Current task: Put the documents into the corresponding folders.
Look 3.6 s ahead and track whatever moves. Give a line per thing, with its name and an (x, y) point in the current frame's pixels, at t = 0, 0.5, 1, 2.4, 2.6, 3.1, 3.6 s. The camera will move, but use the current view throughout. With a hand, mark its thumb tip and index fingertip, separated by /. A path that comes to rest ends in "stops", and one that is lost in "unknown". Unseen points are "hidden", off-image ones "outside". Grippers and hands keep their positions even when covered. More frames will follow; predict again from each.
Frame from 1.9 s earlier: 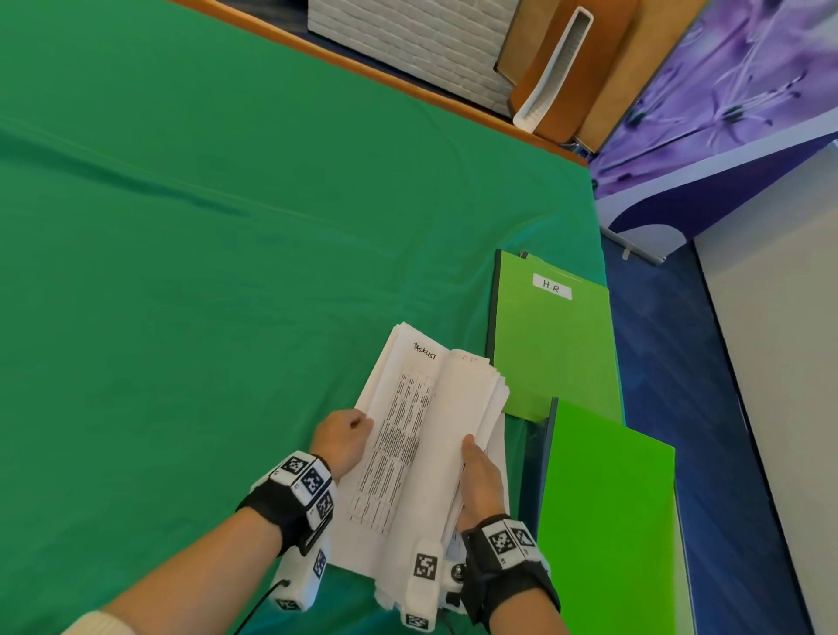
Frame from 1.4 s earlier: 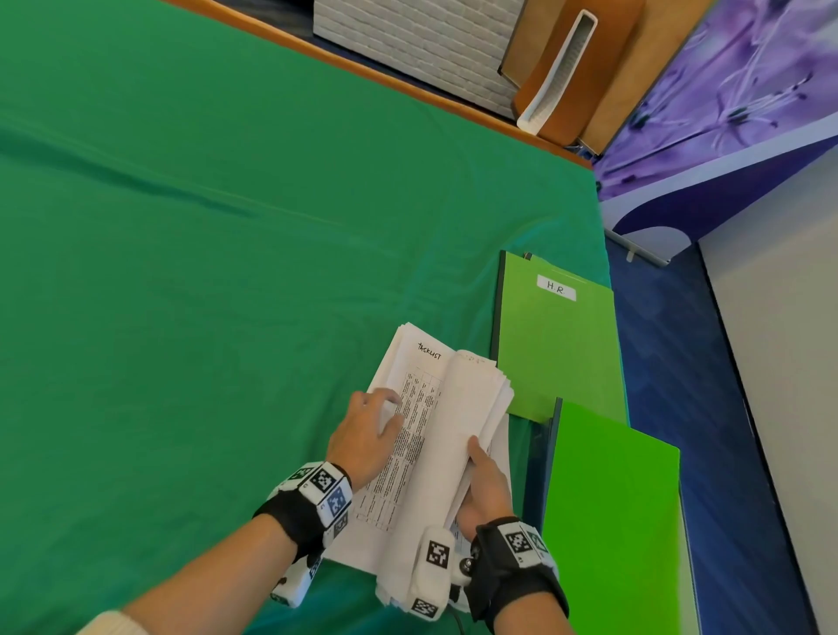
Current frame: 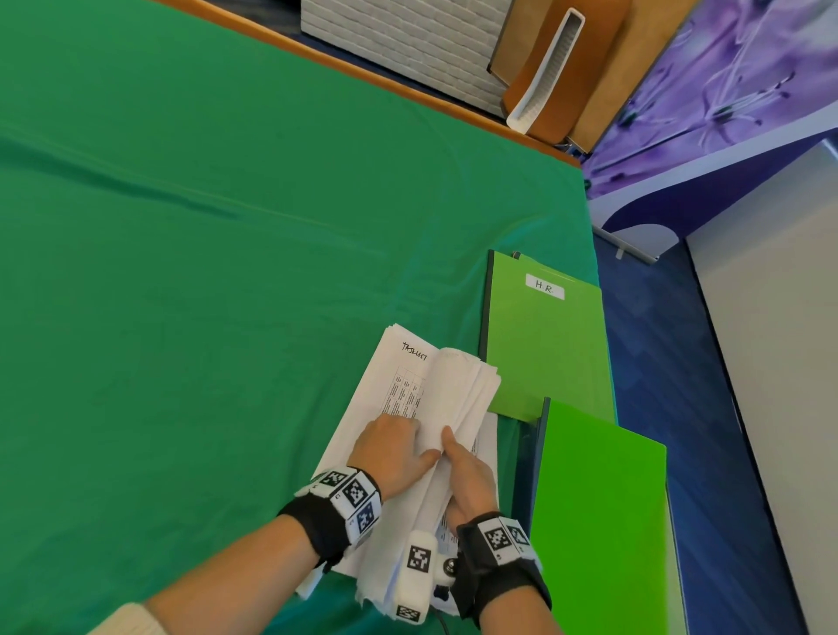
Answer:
printed sheets headed HR: (437, 458) (427, 464) (425, 468) (453, 471) (453, 470) (450, 465) (428, 440)
left hand: (442, 448)/(414, 453) (426, 430)/(414, 453) (414, 418)/(402, 447) (444, 439)/(406, 439) (457, 439)/(415, 440) (380, 399)/(364, 399) (417, 412)/(418, 413)
right hand: (439, 433)/(430, 439) (423, 421)/(414, 431) (434, 417)/(417, 432) (445, 409)/(455, 428) (450, 406)/(462, 431) (465, 443)/(483, 422) (387, 459)/(396, 422)

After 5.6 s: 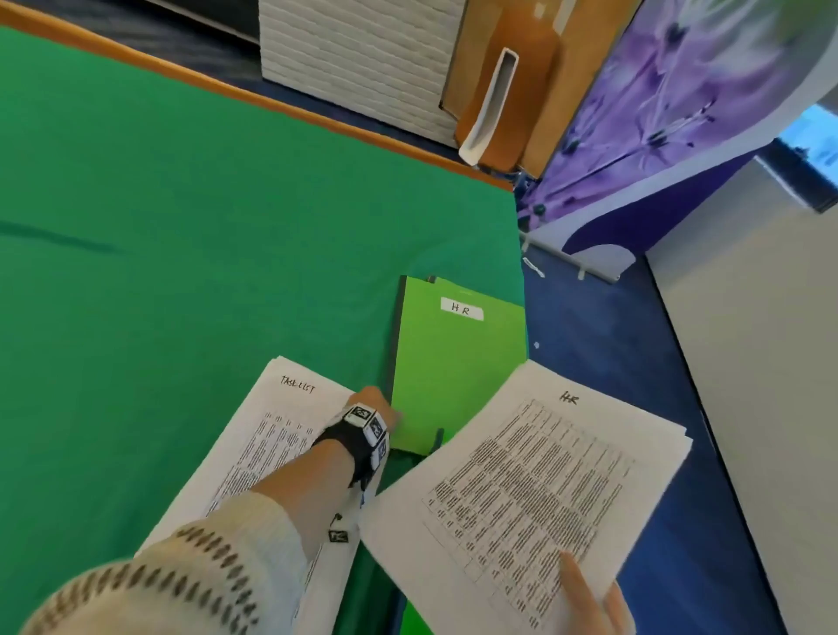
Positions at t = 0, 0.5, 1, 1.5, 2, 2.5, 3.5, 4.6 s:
printed sheets headed HR: hidden hidden hidden (441, 535) (335, 433) (237, 413) hidden hidden
green folder labelled HR: hidden hidden hidden (238, 416) (113, 420) (82, 398) (203, 419) (497, 633)

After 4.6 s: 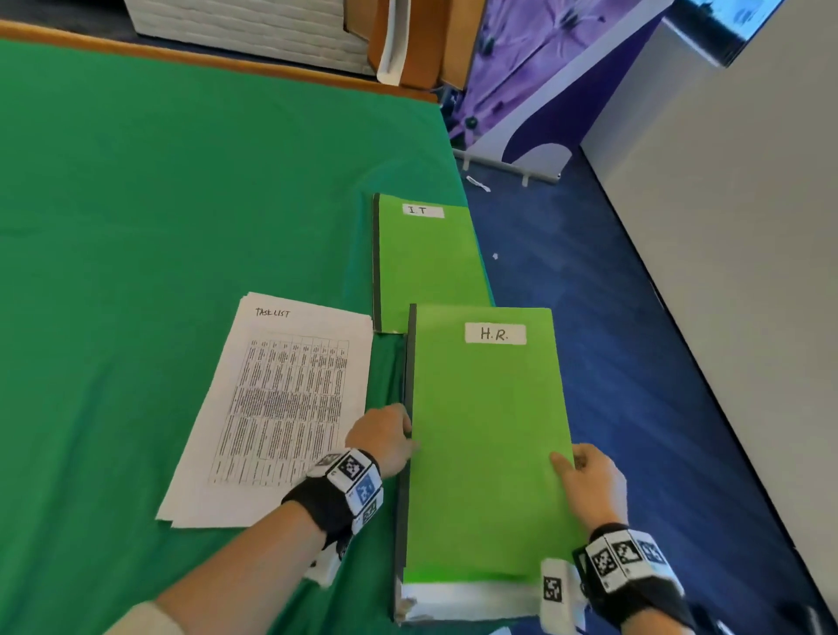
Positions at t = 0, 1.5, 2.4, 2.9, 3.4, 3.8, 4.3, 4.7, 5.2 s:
left hand: (418, 440)/(409, 432) (250, 400)/(256, 386) (242, 377)/(245, 388) (233, 380)/(228, 382) (229, 385)/(214, 372) (229, 411)/(205, 404) (209, 397)/(219, 398) (243, 434)/(216, 440) (225, 414)/(229, 422)
right hand: (555, 455)/(562, 459) (273, 390)/(277, 410) (302, 398)/(288, 405) (311, 412)/(299, 414) (319, 408)/(306, 414) (342, 403)/(335, 407) (327, 408)/(307, 404) (305, 410)/(305, 403) (293, 396)/(295, 392)

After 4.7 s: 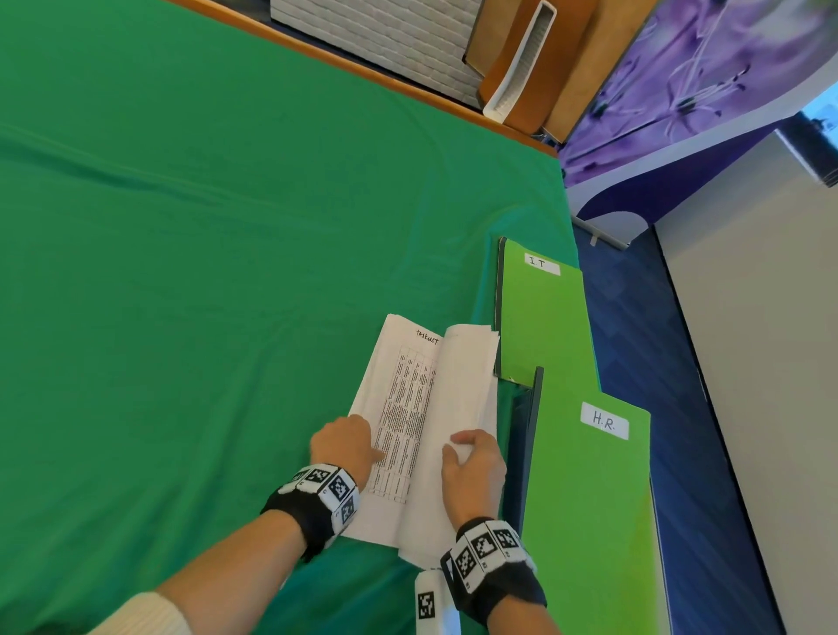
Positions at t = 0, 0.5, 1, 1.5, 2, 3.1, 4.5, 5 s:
printed sheets headed TASK LIST: (435, 439) (442, 433) (446, 435) (453, 432) (454, 433) (448, 436) hidden hidden
left hand: (382, 449)/(358, 449) (383, 430)/(384, 438) (374, 458)/(381, 457) (448, 461)/(408, 475) (426, 446)/(377, 442) (410, 406)/(417, 394) unknown
right hand: (452, 445)/(454, 438) (449, 430)/(445, 424) (450, 420)/(449, 428) (456, 429)/(448, 438) (454, 413)/(459, 437) (479, 444)/(485, 436) unknown

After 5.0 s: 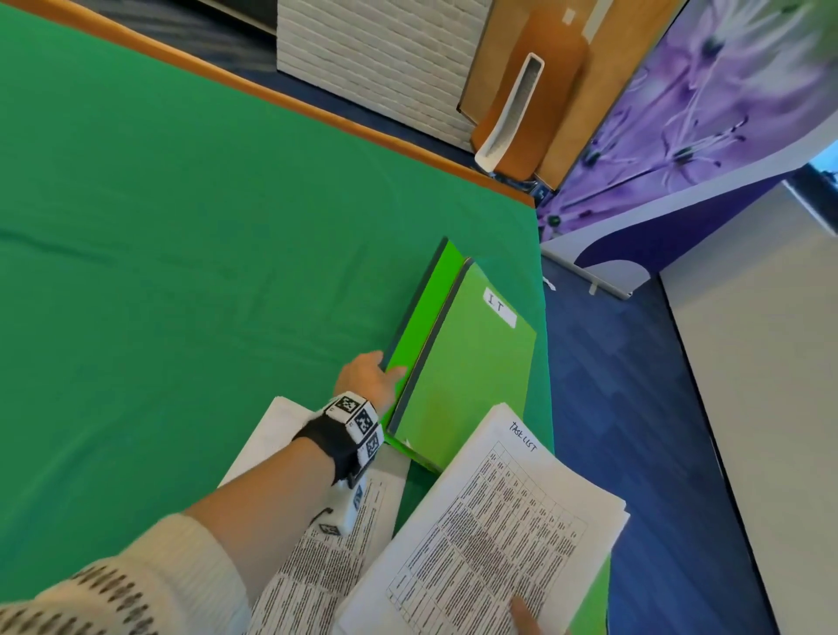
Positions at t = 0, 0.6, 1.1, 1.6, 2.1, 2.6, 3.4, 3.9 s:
printed sheets headed TASK LIST: hidden (504, 577) outside outside (356, 536) (249, 467) hidden hidden
bright green folder labelled TASKLIST: hidden (306, 385) (277, 483) (271, 490) (167, 505) (115, 495) (253, 481) (346, 455)

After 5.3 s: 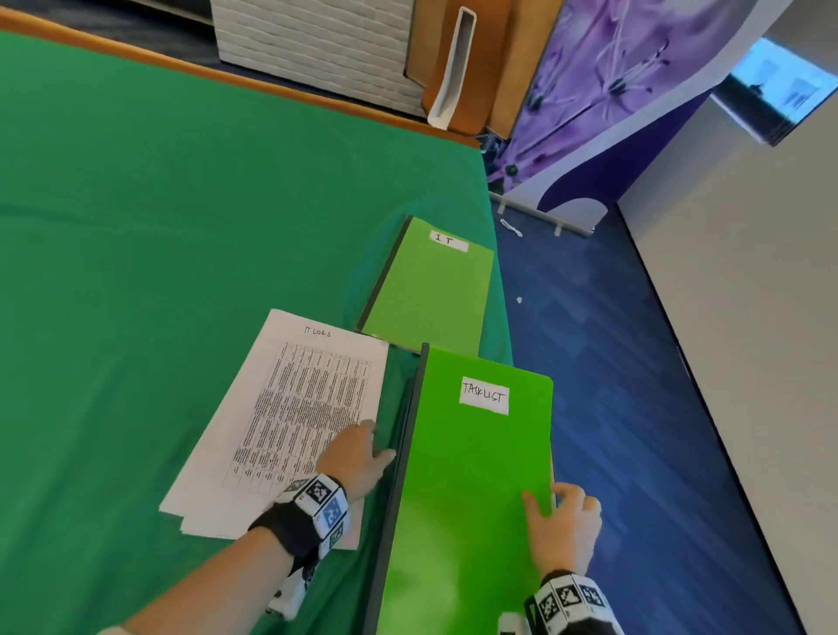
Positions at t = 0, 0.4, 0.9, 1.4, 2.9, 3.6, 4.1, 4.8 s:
printed sheets headed IT LOGS: (291, 422) (308, 424) (283, 419) (267, 322) hidden (415, 393) (428, 403) (442, 427)
bright green folder labelled TASKLIST: (467, 498) (480, 466) stops
green folder labelled IT: (432, 288) (432, 288) (432, 288) (432, 288) hidden (257, 370) (275, 381) (269, 381)
left hand: (388, 444)/(371, 422) (250, 404)/(220, 397) (251, 395)/(240, 386) (212, 327)/(229, 290) unknown
right hand: (522, 495)/(550, 491) (376, 417)/(387, 404) (326, 417)/(343, 437) (317, 353)/(322, 344) unknown

